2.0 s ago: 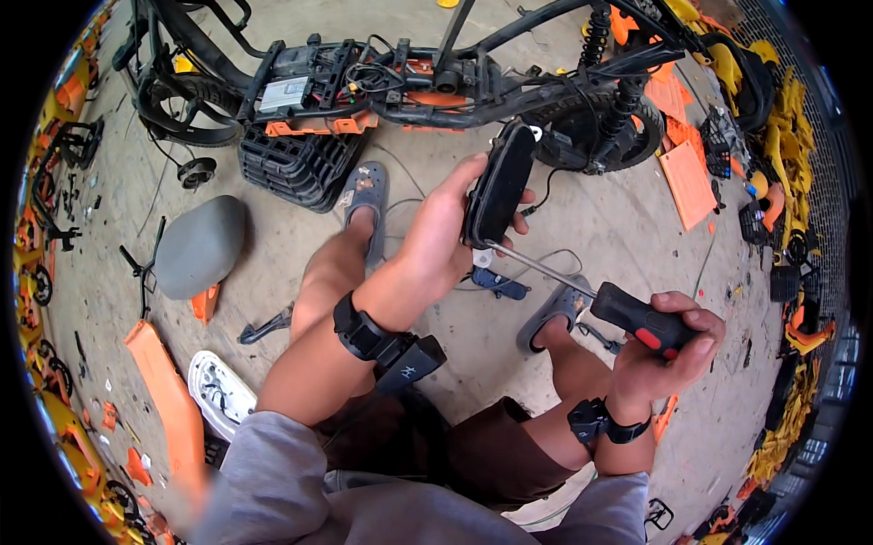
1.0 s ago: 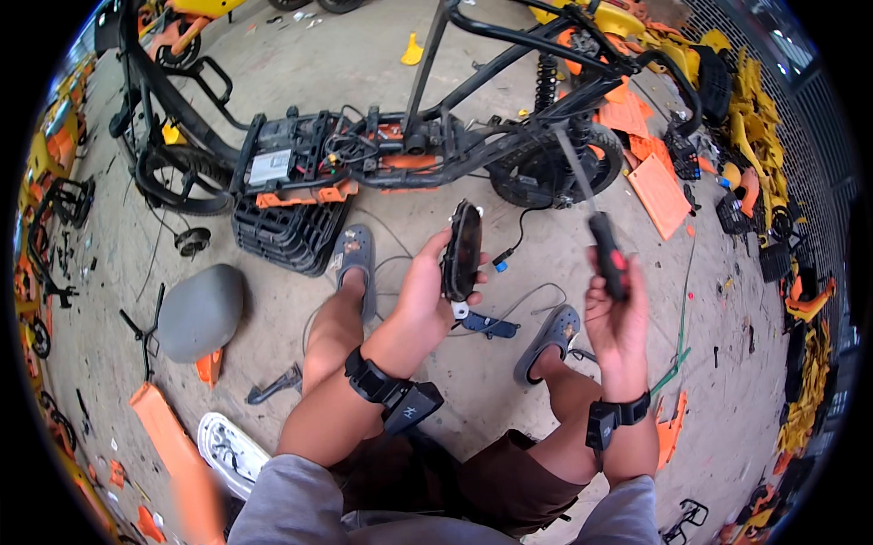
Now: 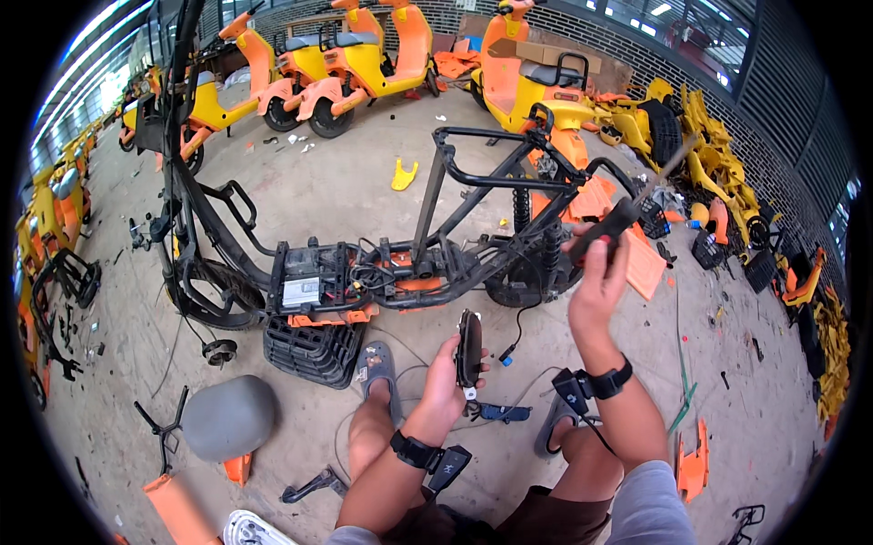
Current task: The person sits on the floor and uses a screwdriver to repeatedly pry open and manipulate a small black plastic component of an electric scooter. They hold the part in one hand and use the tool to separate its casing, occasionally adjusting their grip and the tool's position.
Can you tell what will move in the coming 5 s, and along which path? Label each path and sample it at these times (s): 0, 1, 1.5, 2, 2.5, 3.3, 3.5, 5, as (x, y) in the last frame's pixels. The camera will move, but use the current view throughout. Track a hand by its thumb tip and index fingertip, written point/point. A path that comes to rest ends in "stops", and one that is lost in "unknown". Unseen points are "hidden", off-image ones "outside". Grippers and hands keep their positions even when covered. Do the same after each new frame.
black and red screwdriver: (622, 217) (510, 362) (498, 377) (556, 381) (548, 395) (540, 389) stops
left hand: (455, 336)/(477, 339) (458, 339)/(474, 338) (464, 342)/(477, 348) (449, 335)/(469, 346) (451, 335)/(471, 346) (448, 332)/(461, 346) stops
right hand: (589, 242)/(590, 220) (522, 380)/(511, 375) (529, 392)/(517, 372) (614, 373)/(578, 370) (609, 382)/(572, 383) (585, 387)/(578, 360) (585, 380)/(574, 369) (575, 378)/(574, 353)

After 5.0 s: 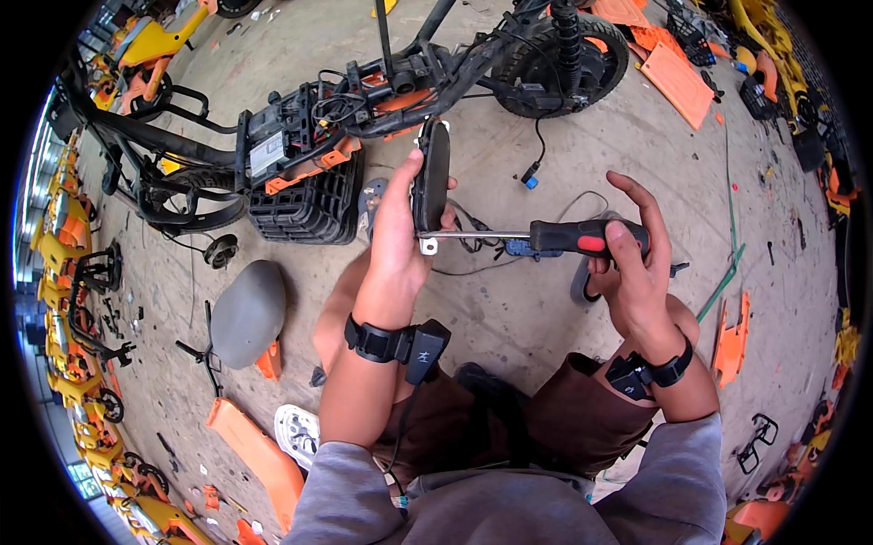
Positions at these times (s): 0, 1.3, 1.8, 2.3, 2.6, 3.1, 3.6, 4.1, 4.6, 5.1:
black oval scooter component with metal bracket: (432, 178) (433, 183) (436, 183) (438, 182) (439, 182) (439, 184) (442, 182) (443, 184) (440, 191) (485, 198)
black and red screwdriver: (555, 237) (553, 225) (557, 229) (559, 221) (562, 220) (563, 225) (566, 221) (567, 222) (595, 231) (497, 252)
left hand: (413, 154)/(439, 170) (416, 156)/(439, 167) (417, 157)/(445, 168) (421, 156)/(445, 167) (424, 153)/(444, 167) (425, 155)/(447, 172) (427, 154)/(449, 174) (429, 156)/(451, 169) (425, 160)/(451, 181) (469, 182)/(489, 196)
right hand: (611, 220)/(609, 178) (615, 224)/(608, 186) (623, 223)/(615, 182) (627, 219)/(621, 175) (636, 212)/(623, 173) (632, 214)/(623, 173) (631, 225)/(628, 171) (622, 212)/(619, 179) (624, 216)/(640, 183) (482, 259)/(485, 232)

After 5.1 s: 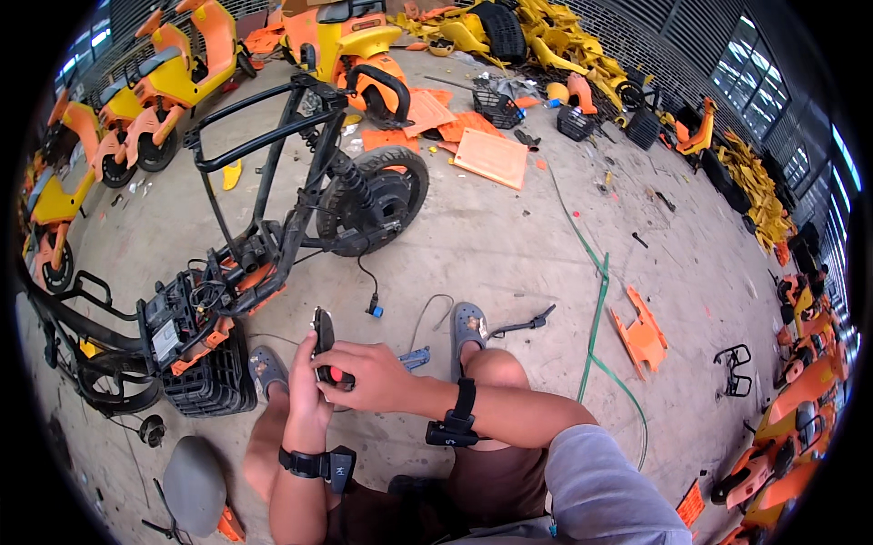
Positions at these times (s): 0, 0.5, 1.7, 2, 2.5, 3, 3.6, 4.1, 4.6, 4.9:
black oval scooter component with metal bracket: (323, 341) (320, 344) (341, 350) stops
black and red screwdriver: (336, 377) (341, 385) (373, 369) stops
left hand: (307, 332)/(326, 338) (308, 329)/(324, 334) (322, 317)/(338, 336) stops
right hand: (327, 386)/(321, 366) (330, 380)/(324, 371) (356, 373)/(356, 365) stops

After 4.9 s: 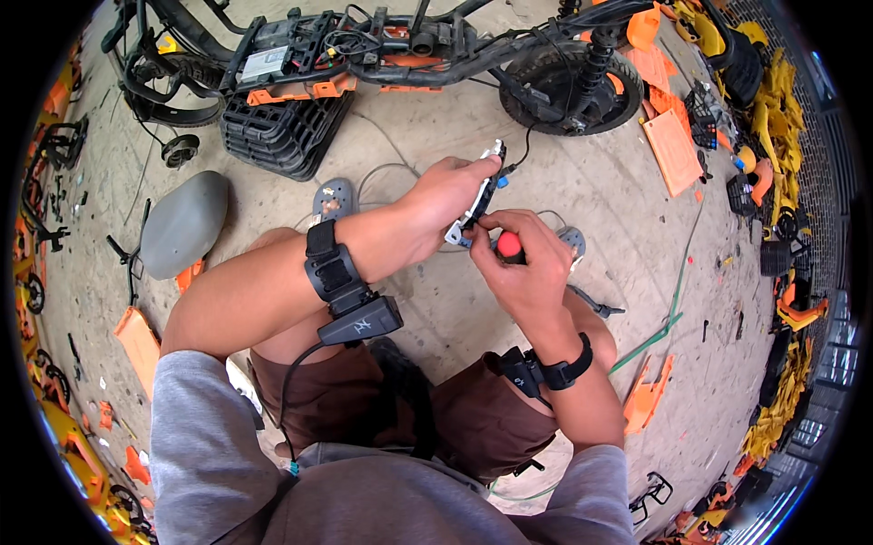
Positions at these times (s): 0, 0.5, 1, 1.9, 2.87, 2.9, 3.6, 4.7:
black oval scooter component with metal bracket: (479, 195) (476, 181) (486, 148) (489, 193) (463, 188) (463, 189) (480, 208) (477, 209)
black and red screwdriver: (509, 247) (522, 245) (488, 340) (445, 346) (606, 238) (603, 239) (597, 242) (590, 242)
left hand: (500, 155)/(492, 182) (491, 147)/(489, 172) (473, 112)/(513, 147) (492, 150)/(514, 180) (469, 166)/(478, 183) (471, 168)/(479, 187) (489, 191)/(489, 207) (485, 192)/(485, 206)
right hand: (482, 230)/(490, 220) (491, 229)/(502, 218) (459, 286)/(459, 288) (450, 294)/(449, 298) (696, 225)/(677, 208) (695, 226)/(676, 209) (689, 221)/(668, 208) (677, 220)/(662, 199)

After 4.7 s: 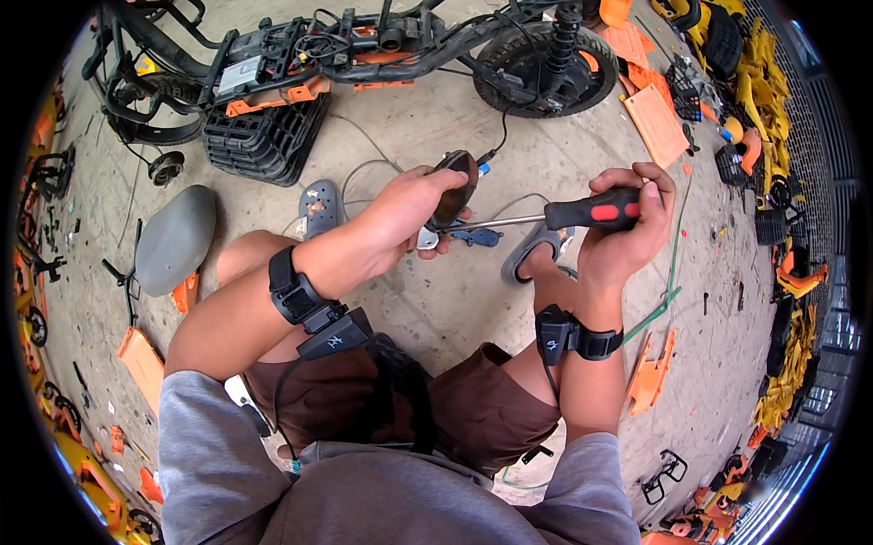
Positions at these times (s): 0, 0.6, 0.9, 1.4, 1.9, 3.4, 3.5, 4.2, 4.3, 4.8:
black oval scooter component with metal bracket: (452, 192) (442, 186) (436, 176) (436, 187) stops
black and red screwdriver: (567, 214) (553, 200) (550, 196) (547, 195) (551, 180) (546, 175) stops
left hand: (458, 174)/(461, 189) (439, 164)/(448, 184) (431, 156)/(443, 172) (437, 162)/(447, 183) (442, 160)/(448, 180) (439, 165)/(443, 183) stops
right hand: (655, 183)/(638, 164) (629, 164)/(627, 154) (627, 172)/(622, 158) (612, 173)/(649, 134) (614, 165)/(640, 138) (613, 167)/(634, 134) (610, 170)/(630, 138) (607, 170)/(622, 137) (616, 173)/(627, 138) (616, 165)/(619, 133)

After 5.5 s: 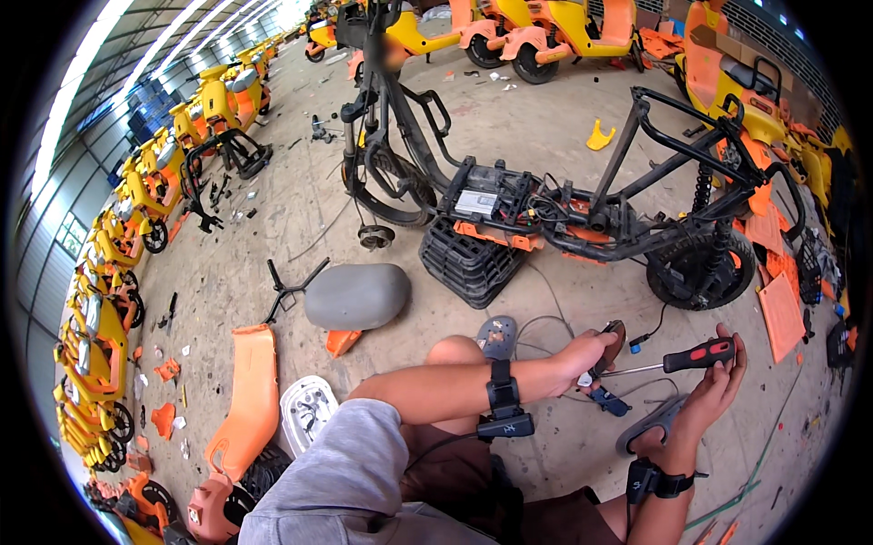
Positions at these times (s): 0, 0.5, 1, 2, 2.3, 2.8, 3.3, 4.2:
black oval scooter component with metal bracket: (606, 349) (594, 348) (601, 346) (605, 341) (606, 341) (615, 334) (606, 337) (603, 336)
black and red screwdriver: (678, 360) (677, 351) (679, 360) (687, 362) (706, 355) (643, 381) (623, 377) (618, 375)
right hand: (726, 354)/(737, 329) (704, 351)/(728, 325) (705, 354)/(732, 331) (719, 365)/(752, 326) (736, 366)/(763, 337) (624, 373)/(631, 365) (608, 374)/(613, 368) (604, 375)/(607, 365)

